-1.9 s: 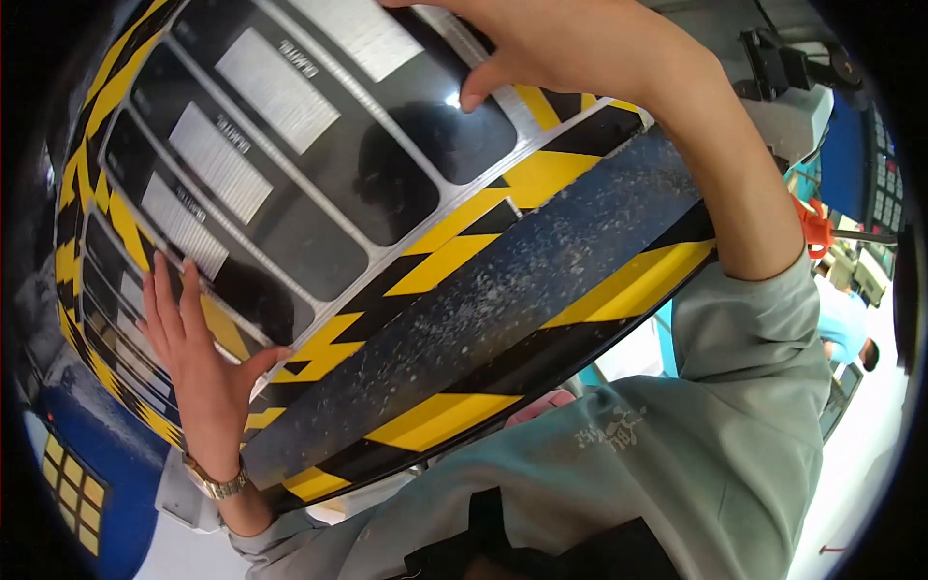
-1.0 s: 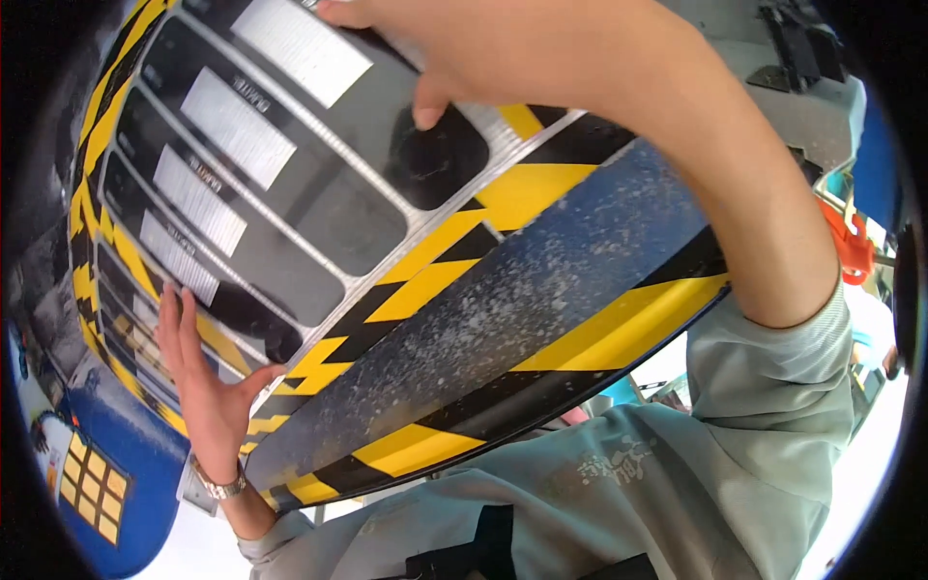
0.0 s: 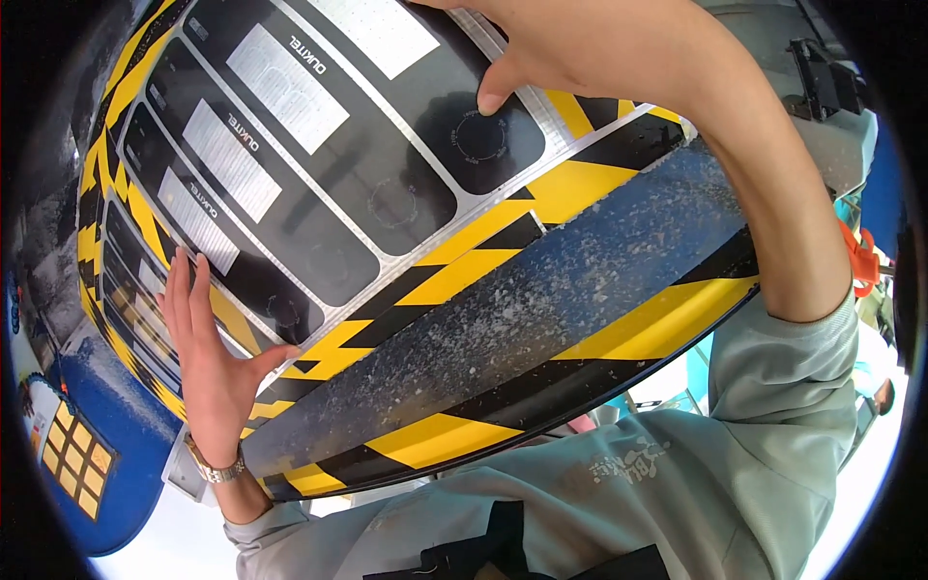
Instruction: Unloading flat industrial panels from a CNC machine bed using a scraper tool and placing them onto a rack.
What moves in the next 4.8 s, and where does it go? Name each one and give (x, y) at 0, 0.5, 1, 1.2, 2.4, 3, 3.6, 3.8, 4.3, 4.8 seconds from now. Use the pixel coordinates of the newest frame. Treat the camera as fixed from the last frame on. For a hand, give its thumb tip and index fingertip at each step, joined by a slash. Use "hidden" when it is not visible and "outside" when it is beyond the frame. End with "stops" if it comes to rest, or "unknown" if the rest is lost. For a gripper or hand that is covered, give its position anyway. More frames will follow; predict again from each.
left hand: (272, 350)/(204, 254) (279, 346)/(209, 258) (308, 290)/(233, 200) (268, 313)/(204, 249) (200, 294)/(189, 282) (266, 326)/(204, 260) (283, 325)/(213, 260) (289, 323)/(214, 254) (296, 341)/(213, 262) (300, 336)/(221, 261)
right hand: (482, 78)/outside (522, 97)/outside (563, 62)/outside (571, 51)/outside outside (485, 36)/outside (487, 27)/outside (485, 33)/outside (484, 57)/outside (495, 65)/outside

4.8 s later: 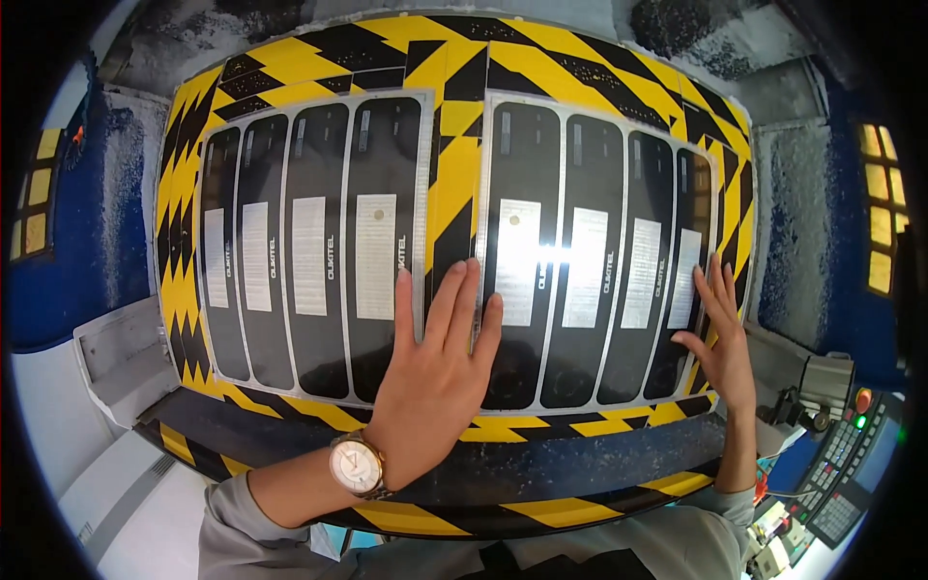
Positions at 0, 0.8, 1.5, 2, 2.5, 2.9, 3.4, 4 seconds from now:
left hand: (472, 395)/(492, 303) (468, 393)/(487, 307) (469, 401)/(489, 301) (469, 391)/(491, 296) (467, 369)/(488, 310) (451, 392)/(484, 293) (445, 384)/(483, 288) (453, 303)/(444, 255)
right hand: (681, 340)/(698, 268) (679, 341)/(696, 269) (673, 335)/(692, 269) (557, 168)/(519, 122) (548, 146)/(515, 122) (680, 305)/(706, 248) (685, 360)/(727, 285) (798, 523)/(802, 500)

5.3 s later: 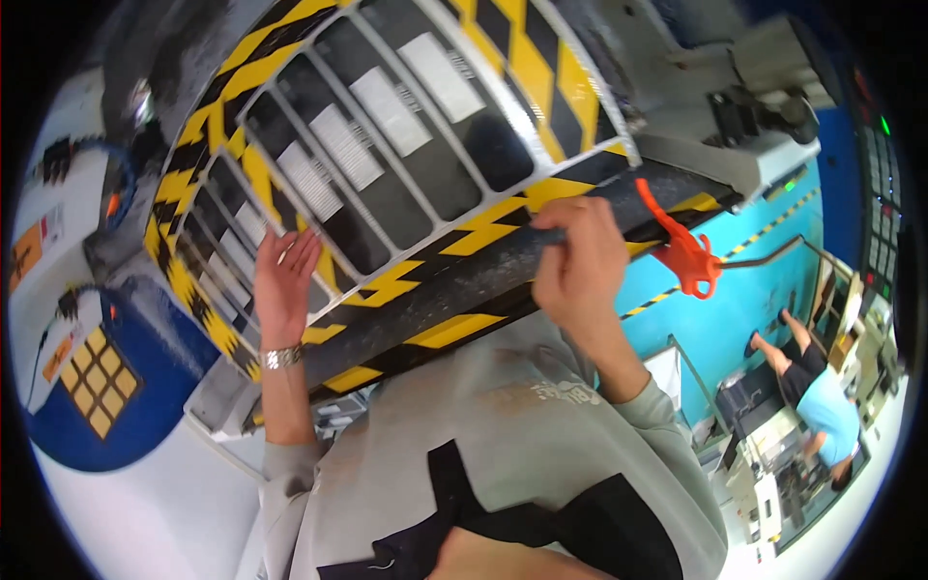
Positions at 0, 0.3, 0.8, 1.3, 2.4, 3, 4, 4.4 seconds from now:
left hand: (266, 231)/(294, 234) (287, 242)/(303, 228) (260, 274)/(269, 255) (219, 320)/(233, 305) (282, 254)/(299, 232) (273, 241)/(286, 229) (603, 360)/(583, 336) (683, 356)/(689, 344)
right hand: (567, 249)/(545, 227) (571, 228)/(549, 206) (600, 202)/(590, 182) (525, 207)/(544, 197) (453, 251)/(463, 236) (722, 355)/(705, 335) outside outside

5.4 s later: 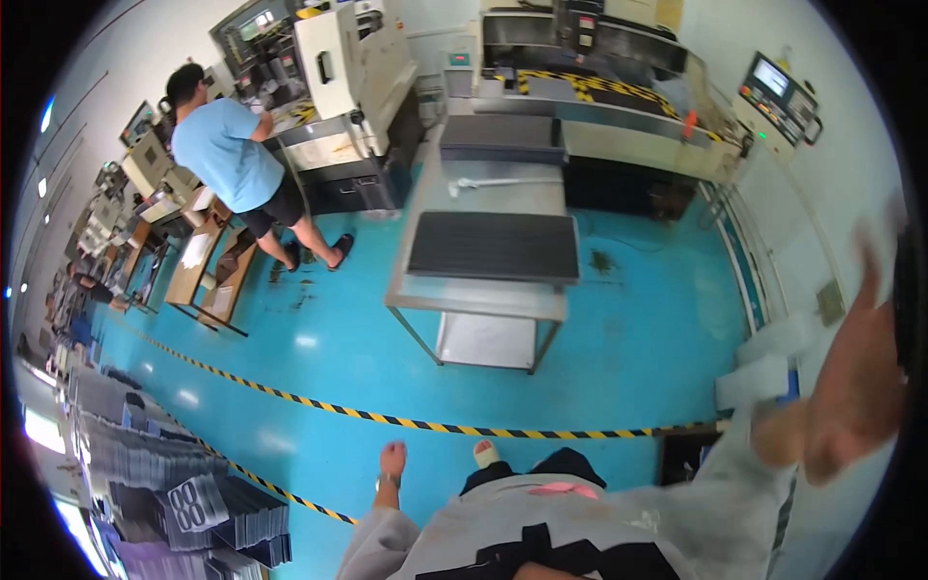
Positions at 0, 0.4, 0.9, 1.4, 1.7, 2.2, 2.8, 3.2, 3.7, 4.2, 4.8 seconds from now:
orange air blow gun: (690, 123) (690, 123) (690, 123) (690, 123) (690, 123) (670, 90) (644, 97) (655, 99) (661, 109) (639, 105) (646, 99)
left hand: (403, 443)/(406, 448) (455, 301)/(459, 306) (453, 263)/(461, 280) (551, 150)/(553, 158) (616, 120)/(618, 128) (624, 111)/(621, 114) (598, 121)/(600, 117) (600, 120)/(601, 117) (600, 111)/(599, 110) (603, 121)/(601, 118) (605, 110)/(597, 112)
right hand: (824, 430)/(899, 285) (709, 340)/(712, 330) (719, 230)/(716, 228) (699, 176)/(699, 183) (693, 145)/(698, 151) (668, 91)/(667, 101) (645, 96)/(653, 105) (653, 97)/(659, 106) (657, 106)/(665, 116) (639, 102)/(648, 113) (645, 98)/(653, 111)

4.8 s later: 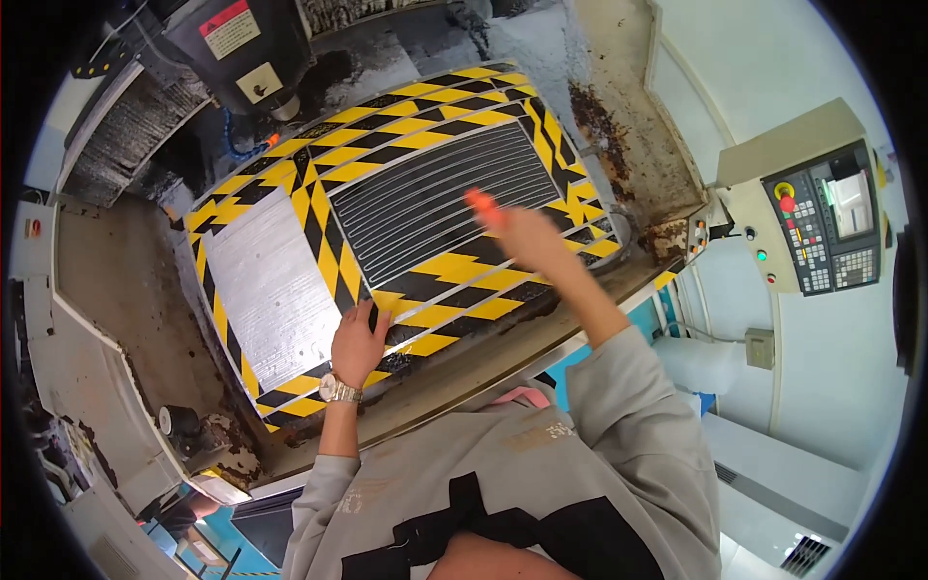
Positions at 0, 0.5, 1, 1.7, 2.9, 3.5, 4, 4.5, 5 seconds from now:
orange air blow gun: (487, 210) (485, 204) (449, 256) (465, 290) (450, 259) (447, 236) (436, 235) (518, 202) (593, 258)
left hand: (385, 316)/(367, 304) (384, 338)/(369, 330) (379, 330)/(369, 323) (393, 299)/(374, 280) (383, 307)/(373, 280) (383, 300)/(377, 281) (385, 300)/(380, 281) (387, 292)/(371, 273) (389, 269)/(358, 263)
right hand: (483, 215)/(509, 234) (481, 211)/(501, 232) (454, 262)/(474, 271) (466, 307)/(495, 310) (458, 270)/(483, 277) (460, 250)/(465, 244) (437, 244)/(460, 259) (504, 209)/(515, 242) (588, 269)/(593, 286)

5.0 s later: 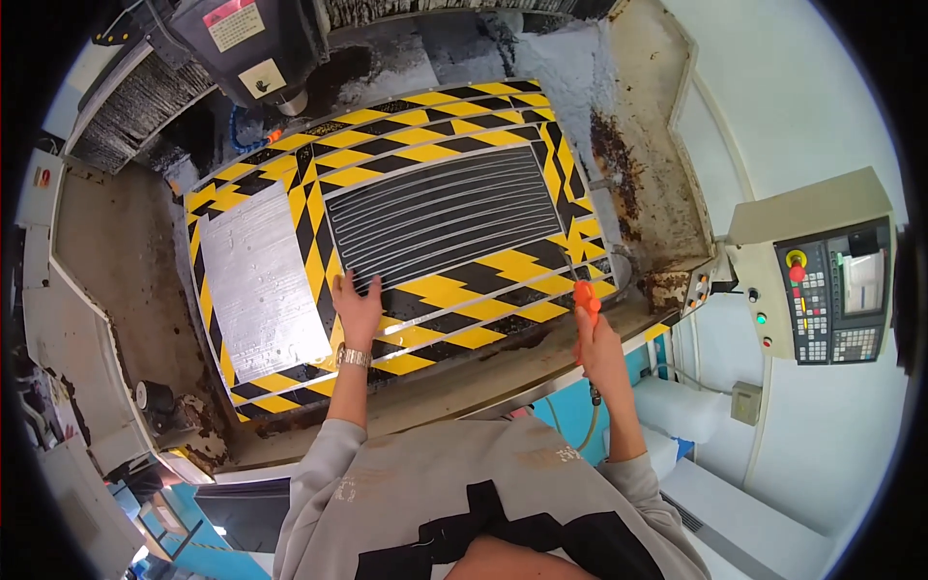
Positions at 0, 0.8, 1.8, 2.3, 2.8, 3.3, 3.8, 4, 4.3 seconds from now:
orange air blow gun: (586, 303) (568, 319) (487, 294) (525, 257) (512, 222) (558, 201) (484, 265) (609, 239) (593, 267)
black panel with cut strips: (444, 216) (445, 215) (442, 216) (444, 214) (444, 215) (436, 211) (445, 209) (450, 213) (462, 216)
left hand: (378, 281)/(350, 269) (338, 264)/(335, 266) (340, 270)/(339, 267) (342, 262)/(340, 262) (342, 259)/(338, 261) (334, 254)/(332, 254) (331, 253)/(330, 255) (328, 258)/(330, 261) (338, 250)/(349, 257)
right hand: (578, 314)/(582, 331) (565, 334)/(578, 342) (484, 314)/(506, 321) (514, 275)/(520, 282) (499, 229)/(514, 253) (549, 200)/(550, 237) (490, 274)/(505, 297) (604, 241)/(597, 264) (598, 265)/(596, 289)

